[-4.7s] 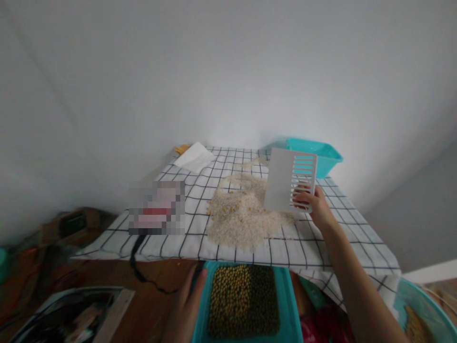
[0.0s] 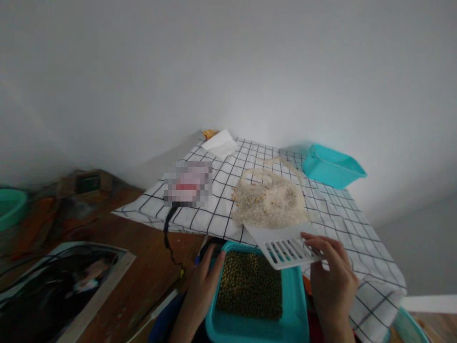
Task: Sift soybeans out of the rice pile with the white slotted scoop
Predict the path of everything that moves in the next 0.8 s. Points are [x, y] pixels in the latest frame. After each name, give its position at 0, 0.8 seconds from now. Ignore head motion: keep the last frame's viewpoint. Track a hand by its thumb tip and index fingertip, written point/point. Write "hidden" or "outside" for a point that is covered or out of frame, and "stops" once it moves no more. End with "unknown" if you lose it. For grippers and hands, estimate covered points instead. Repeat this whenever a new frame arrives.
white slotted scoop: [283, 244] [304, 214]
right hand: [319, 258]/[306, 246] [335, 209]/[317, 205]

